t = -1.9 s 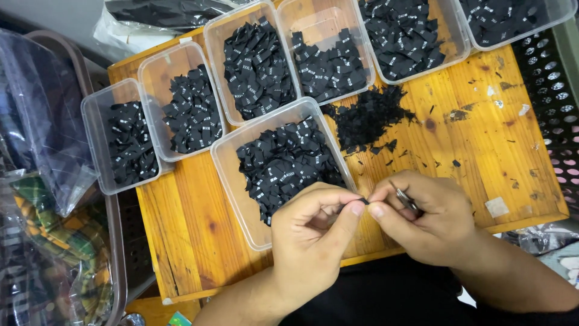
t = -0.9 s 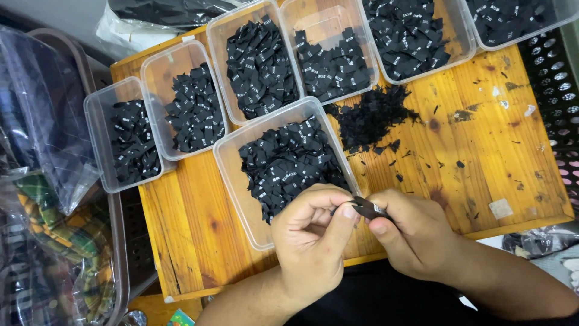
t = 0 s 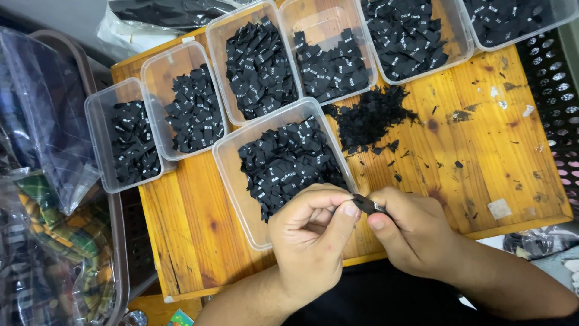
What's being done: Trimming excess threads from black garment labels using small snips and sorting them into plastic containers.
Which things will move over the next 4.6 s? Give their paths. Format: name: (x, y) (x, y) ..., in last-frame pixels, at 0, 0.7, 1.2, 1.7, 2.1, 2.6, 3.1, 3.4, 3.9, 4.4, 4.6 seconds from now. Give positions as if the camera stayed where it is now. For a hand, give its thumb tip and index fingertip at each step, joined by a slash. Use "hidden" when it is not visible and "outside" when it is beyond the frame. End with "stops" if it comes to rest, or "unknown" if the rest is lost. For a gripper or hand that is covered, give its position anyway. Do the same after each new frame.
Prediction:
small metal thread snips: (372, 206) (378, 205) (407, 190) (399, 176) (396, 170) (404, 171) (405, 173) (403, 175) (403, 176) (400, 177) (383, 189)
small black garment label: (350, 200) (358, 196) (370, 195) (177, 125) hidden hidden hidden hidden hidden hidden hidden
small black garment label: hidden hidden hidden hidden hidden hidden hidden hidden hidden (266, 179) (283, 197)
left hand: (353, 205)/(353, 203) (361, 201)/(361, 201) (370, 202)/(369, 196) (175, 130)/(174, 125) (139, 120)/(161, 132) (173, 129)/(162, 111) (266, 182)/(285, 177) (268, 179)/(291, 162) (265, 178)/(282, 160) (268, 181)/(264, 154) (282, 200)/(277, 169)
right hand: (373, 217)/(369, 218) (379, 213)/(374, 215) (412, 196)/(394, 210) (402, 177)/(387, 188) (402, 174)/(382, 185) (410, 174)/(392, 185) (412, 178)/(392, 186) (411, 180)/(389, 189) (411, 182)/(389, 191) (406, 181)/(386, 188) (390, 198)/(369, 202)

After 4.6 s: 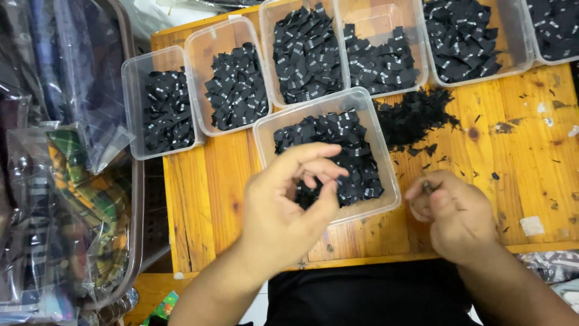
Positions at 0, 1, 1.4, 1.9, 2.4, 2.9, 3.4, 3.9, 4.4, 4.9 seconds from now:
small metal thread snips: (428, 188) (402, 207) (402, 205) (403, 206) (409, 209) (429, 203) (426, 210) (422, 208) (421, 208) (428, 202)
small black garment label: (337, 180) (391, 197) (391, 197) (394, 199) (403, 199) (430, 198) stops
left hand: (334, 184)/(338, 150) (385, 203)/(364, 149) (389, 203)/(369, 150) (389, 206)/(376, 157) (399, 207)/(389, 162) (425, 203)/(416, 165) (429, 206)/(419, 169) (427, 203)/(418, 170) (423, 204)/(415, 173) (427, 207)/(414, 177)
right hand: (436, 197)/(409, 201) (408, 219)/(391, 210) (406, 216)/(393, 214) (408, 216)/(394, 215) (414, 217)/(405, 220) (439, 209)/(424, 222) (433, 217)/(421, 223) (429, 216)/(422, 221) (427, 216)/(419, 221) (436, 211)/(424, 218)

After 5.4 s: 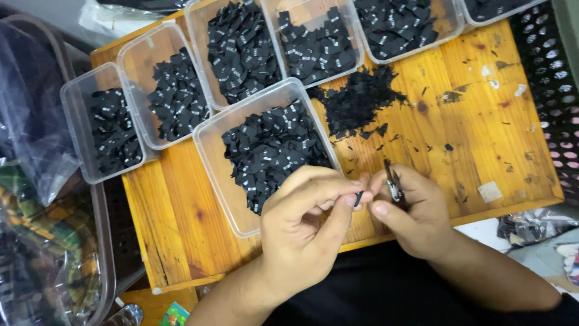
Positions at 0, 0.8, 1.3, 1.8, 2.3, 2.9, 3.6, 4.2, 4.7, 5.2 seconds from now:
small metal thread snips: (394, 184) (406, 192) (395, 193) (390, 194) (384, 191) (367, 202) (366, 205) (374, 200) (371, 203) (366, 206)
small black garment label: (358, 197) (355, 197) (354, 206) (354, 213) (336, 201) (328, 206) (332, 210) (329, 208) (330, 209) (333, 211)
left hand: (352, 192)/(362, 187) (344, 198)/(340, 189) (347, 212)/(356, 191) (358, 219)/(358, 192) (337, 208)/(331, 186) (334, 211)/(321, 188) (342, 212)/(329, 185) (335, 211)/(322, 184) (337, 211)/(324, 185) (344, 213)/(332, 183)
right hand: (374, 204)/(370, 196) (375, 208)/(370, 195) (366, 206)/(369, 206) (367, 212)/(374, 216) (403, 194)/(369, 209) (370, 218)/(360, 211) (367, 223)/(355, 209) (372, 216)/(365, 202) (369, 220)/(360, 203) (365, 222)/(357, 209)

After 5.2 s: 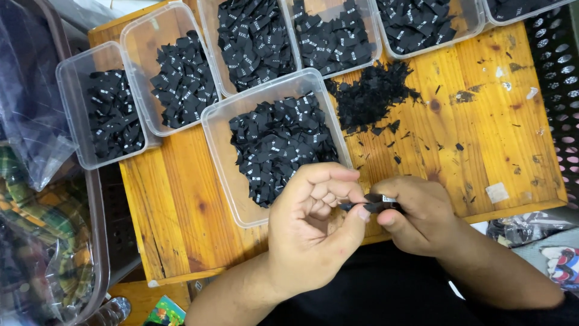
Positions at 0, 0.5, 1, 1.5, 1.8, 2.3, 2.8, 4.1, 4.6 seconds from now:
small metal thread snips: (383, 203) (383, 202) (377, 196) (375, 196) (375, 196) (377, 192) (377, 195) (383, 191) (410, 182)
small black garment label: (356, 206) (356, 204) (355, 190) (357, 191) (357, 191) (357, 188) (358, 192) (361, 192) (372, 196)
left hand: (366, 209)/(356, 177) (366, 209)/(355, 177) (356, 200)/(337, 181) (358, 198)/(335, 173) (359, 198)/(334, 174) (355, 194)/(328, 170) (358, 197)/(330, 169) (362, 196)/(334, 169) (373, 203)/(365, 192)
right hand: (383, 219)/(371, 205) (386, 214)/(376, 206) (388, 210)/(367, 211) (382, 210)/(364, 207) (382, 208)/(366, 207) (386, 205)/(372, 209) (382, 207)/(372, 206) (392, 205)/(377, 207) (395, 204)/(384, 189)

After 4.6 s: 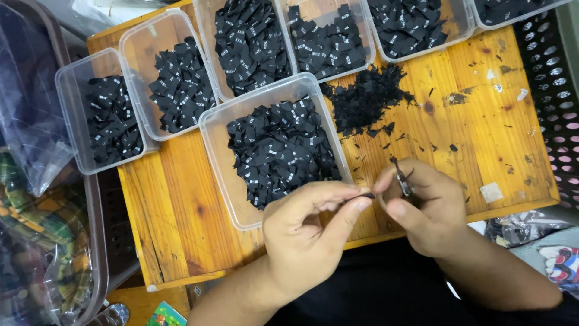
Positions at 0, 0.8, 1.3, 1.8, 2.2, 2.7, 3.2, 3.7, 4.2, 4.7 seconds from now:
small metal thread snips: (403, 182) (411, 163) (468, 105) (374, 166) (362, 149) (369, 124) (340, 87) (366, 92) (351, 120) (337, 138)
small black garment label: (365, 196) (373, 179) (417, 115) (329, 183) hidden hidden hidden hidden hidden hidden
left hand: (366, 202)/(358, 192) (306, 184)/(302, 168) (234, 168)/(232, 159) (308, 201)/(303, 188) (264, 186)/(271, 178) (169, 105)/(159, 90) (248, 140)/(261, 147) (271, 131)/(280, 140) (278, 147)/(277, 145) (277, 151)/(294, 139)
right hand: (389, 204)/(378, 190) (391, 174)/(390, 185) (441, 111)/(439, 123) (351, 172)/(353, 174) (362, 168)/(342, 140) (354, 137)/(345, 112) (333, 94)/(332, 76) (358, 96)/(357, 74) (322, 135)/(322, 110) (320, 150)/(319, 138)

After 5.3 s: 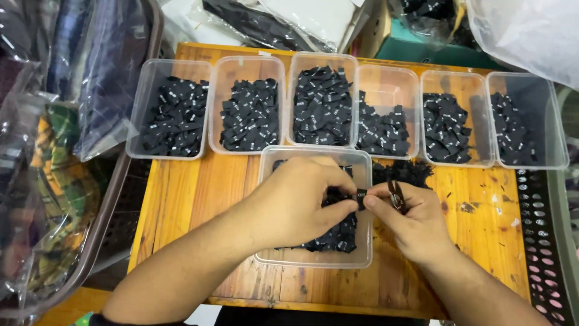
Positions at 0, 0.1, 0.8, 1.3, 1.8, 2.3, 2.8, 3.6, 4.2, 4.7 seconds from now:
small metal thread snips: (396, 196) (397, 193) (412, 206) (417, 208) (403, 237) (387, 244) (387, 242) (393, 237) (405, 251) (442, 249)
small black garment label with white print: (360, 197) (363, 194) (375, 203) (378, 203) (387, 221) (390, 232) (388, 231) (396, 230) (397, 243) (401, 251)
left hand: (355, 204)/(356, 197) (362, 195)/(359, 195) (371, 205)/(381, 203) (379, 210)/(385, 199) (381, 220)/(387, 223) (388, 232)/(391, 239) (389, 232)/(392, 234) (393, 236)/(397, 226) (395, 250)/(405, 232) (401, 262)/(407, 227)
right hand: (368, 200)/(364, 200) (368, 197)/(366, 198) (385, 213)/(383, 210) (383, 207)/(378, 208) (413, 250)/(384, 246) (392, 255)/(372, 247) (391, 255)/(373, 248) (398, 252)/(383, 255) (411, 259)/(384, 265) (414, 254)/(407, 254)

